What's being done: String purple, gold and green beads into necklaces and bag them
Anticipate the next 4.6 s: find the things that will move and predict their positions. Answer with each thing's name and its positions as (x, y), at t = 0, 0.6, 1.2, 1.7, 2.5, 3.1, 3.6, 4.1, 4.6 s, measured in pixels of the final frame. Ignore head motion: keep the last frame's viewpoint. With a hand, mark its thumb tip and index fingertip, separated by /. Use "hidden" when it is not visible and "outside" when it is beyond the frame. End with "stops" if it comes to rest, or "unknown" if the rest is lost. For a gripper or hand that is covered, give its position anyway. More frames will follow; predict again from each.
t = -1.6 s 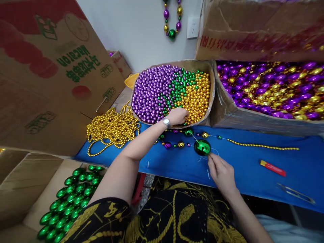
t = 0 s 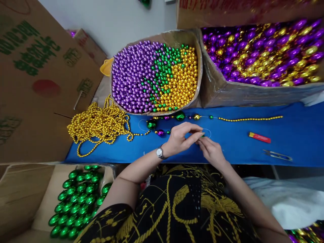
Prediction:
long beading needle: (201, 134) (256, 105) (299, 105) (277, 101) (234, 107) (202, 121) (199, 123) (192, 124) (194, 125)
partly strung bead necklace: (168, 124) (175, 124) (173, 123) (177, 126) stops
large green bead: (202, 135) (212, 143) (184, 127) (183, 130) stops
small gold bead: (204, 137) (218, 141) (193, 132) stops
purple oval bead: hidden hidden hidden hidden (234, 74) (191, 100) (186, 102) (181, 110) (185, 117)
left hand: (201, 134)/(203, 131) (213, 151)/(216, 139) (188, 138)/(193, 125) (251, 75)/(257, 72) (235, 69)/(235, 67) (186, 92)/(192, 95) (183, 95)/(185, 99) (179, 108)/(179, 107) (186, 116)/(185, 110)
right hand: (199, 142)/(194, 141) (237, 126)/(230, 128) (277, 117)/(267, 118) (255, 122)/(247, 118) (234, 126)/(229, 120) (211, 136)/(206, 130) (208, 136)/(204, 130) (199, 135)/(195, 129) (200, 134)/(195, 128)

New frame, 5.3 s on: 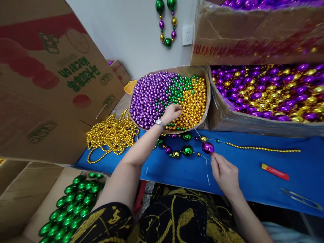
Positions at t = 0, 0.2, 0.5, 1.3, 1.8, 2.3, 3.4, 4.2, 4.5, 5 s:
long beading needle: (200, 136) (200, 137) (200, 139) (220, 136) (233, 132) (227, 129) (198, 139) (207, 136) (200, 139) (198, 139)
purple oval bead: (208, 148) (207, 147) (206, 149) (226, 150) (238, 145) (234, 146) (208, 147) (210, 148) (206, 149) (206, 150)
small green bead: hidden (187, 118) (189, 125) (223, 142) (236, 137) (230, 137) (200, 140) (208, 142) (203, 143) (201, 142)
gold oval bead: hidden hidden hidden hidden hidden (243, 102) (187, 130) (204, 134) (197, 136) (197, 135)
left hand: (181, 113)/(184, 111) (185, 116)/(189, 115) (188, 123)/(189, 122) (233, 116)/(235, 114) (243, 95)/(248, 96) (219, 114)/(219, 106) (191, 135)/(193, 128) (171, 113)/(174, 113) (174, 115)/(176, 116) (189, 124)/(189, 122)
right hand: (213, 158)/(209, 153) (211, 157)/(207, 153) (211, 159)/(207, 154) (230, 157)/(225, 154) (243, 153)/(238, 149) (236, 155)/(233, 153) (214, 154)/(210, 148) (210, 155)/(210, 155) (210, 157)/(209, 155) (212, 158)/(209, 157)

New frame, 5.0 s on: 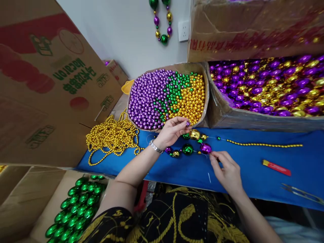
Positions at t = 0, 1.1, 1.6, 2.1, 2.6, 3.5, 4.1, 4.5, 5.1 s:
long beading needle: (197, 138) (213, 150) (214, 140) (186, 147) (190, 151) (194, 151) (198, 138) (194, 139) (196, 140)
partly strung bead necklace: (181, 144) (175, 142) (182, 143) (186, 145) stops
purple oval bead: (206, 148) hidden (201, 155) stops
small green bead: (200, 141) hidden hidden hidden hidden hidden (206, 161) stops
gold oval bead: (195, 135) hidden (211, 164) stops
small purple bead: (188, 124) (211, 160) (214, 168) (214, 168) (214, 168) (214, 168) hidden hidden hidden
large green bead: hidden hidden hidden hidden (174, 132) (187, 139) (207, 146) (204, 147) (204, 147)
left hand: (187, 123)/(187, 121) (210, 152)/(213, 150) unknown
right hand: (212, 157)/(209, 155) (215, 159)/(211, 152) (219, 156)/(215, 151) (201, 162)/(196, 157) (202, 166)/(197, 160) (202, 162)/(198, 157) (213, 159)/(210, 157) stops

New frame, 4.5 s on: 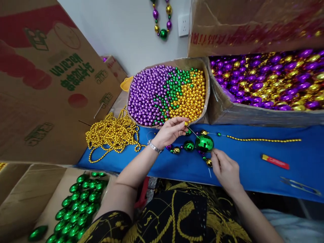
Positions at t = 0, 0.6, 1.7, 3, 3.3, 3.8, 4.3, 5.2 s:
long beading needle: (195, 134) (197, 136) (233, 133) (215, 133) (213, 135) (211, 127) (205, 127) (211, 131)
large green bead: (205, 143) (205, 143) (217, 153) stops
purple oval bead: hidden hidden hidden (211, 116) (206, 121) (216, 138) (213, 139) (219, 141)
small green bead: hidden hidden hidden hidden hidden hidden (198, 113) (209, 117)
left hand: (185, 123)/(188, 120) (192, 131)/(193, 124) (242, 90)/(247, 88) (214, 119)/(209, 110) (212, 124)/(204, 113) (174, 105)/(175, 104) (198, 110)/(199, 110) (212, 113)/(215, 114)
right hand: (212, 154)/(210, 152) (214, 154)/(211, 150) (237, 142)/(229, 138) (222, 147)/(217, 143) (220, 148)/(216, 143) (219, 147)/(218, 143) (218, 148)/(215, 145) (225, 149)/(220, 145)

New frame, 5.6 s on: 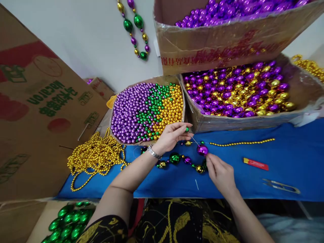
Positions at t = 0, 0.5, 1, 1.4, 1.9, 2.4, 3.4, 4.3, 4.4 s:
long beading needle: (195, 142) (209, 135) (209, 132) (197, 132) (192, 138) (190, 139) (195, 145) (191, 141) (187, 141)
purple oval bead: (202, 151) (214, 148) (213, 145) (205, 147) (201, 149) (200, 148) (199, 151) (198, 155) (196, 154)
small green bead: (187, 130) (211, 141) (210, 138) (201, 139) (195, 141) (193, 141) (196, 145) (195, 147) (192, 148)
gold oval bead: hidden hidden (209, 83) (188, 114) (183, 125) (181, 127) (188, 140) (191, 140) (187, 141)
small purple bead: hidden hidden hidden hidden hidden hidden hidden (161, 123) (166, 127)
left hand: (188, 126)/(192, 126) (209, 97)/(212, 92) (207, 91)/(211, 86) (185, 107)/(191, 110) (178, 119)/(182, 123) (178, 124)/(180, 126) (189, 144)/(187, 137) (159, 122)/(161, 121) (164, 125)/(167, 123)
right hand: (208, 159)/(204, 154) (219, 154)/(214, 153) (221, 153)/(215, 152) (211, 156)/(208, 153) (206, 158)/(204, 155) (204, 158)/(203, 153) (200, 158)/(201, 151) (199, 163)/(201, 151) (198, 163)/(198, 151)

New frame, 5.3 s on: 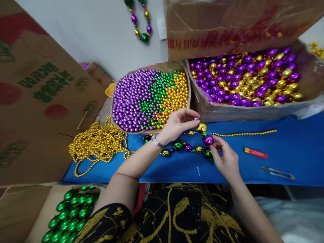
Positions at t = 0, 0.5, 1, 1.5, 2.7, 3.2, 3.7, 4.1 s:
long beading needle: (202, 130) (226, 137) (228, 131) (226, 131) (269, 125) (241, 127) (252, 128) (234, 125)
partly strung bead necklace: (176, 142) (182, 145) (182, 144) (182, 145) (167, 146) stops
purple oval bead: (208, 140) (215, 148) (213, 145) (210, 142) (187, 150) (187, 150) (187, 150) hidden
small green bead: (205, 134) hidden hidden hidden (193, 147) (193, 147) (193, 147) hidden
gold oval bead: (201, 128) (220, 143) (213, 145) (217, 146) (200, 146) stops
small purple bead: (196, 119) (224, 138) hidden hidden (206, 151) stops
large green bead: hidden hidden hidden hidden hidden hidden (70, 201) (188, 150)
left hand: (200, 122)/(199, 118) (238, 130)/(232, 129) (233, 128)/(227, 129) (229, 127)/(226, 118) (94, 159)/(89, 155) unknown
right hand: (212, 148)/(212, 138) (212, 151)/(211, 147) (220, 142)/(217, 139) (225, 142)/(219, 141) (251, 142)/(244, 143) (227, 146)/(222, 145) (236, 145)/(229, 146) (227, 147)/(220, 144)

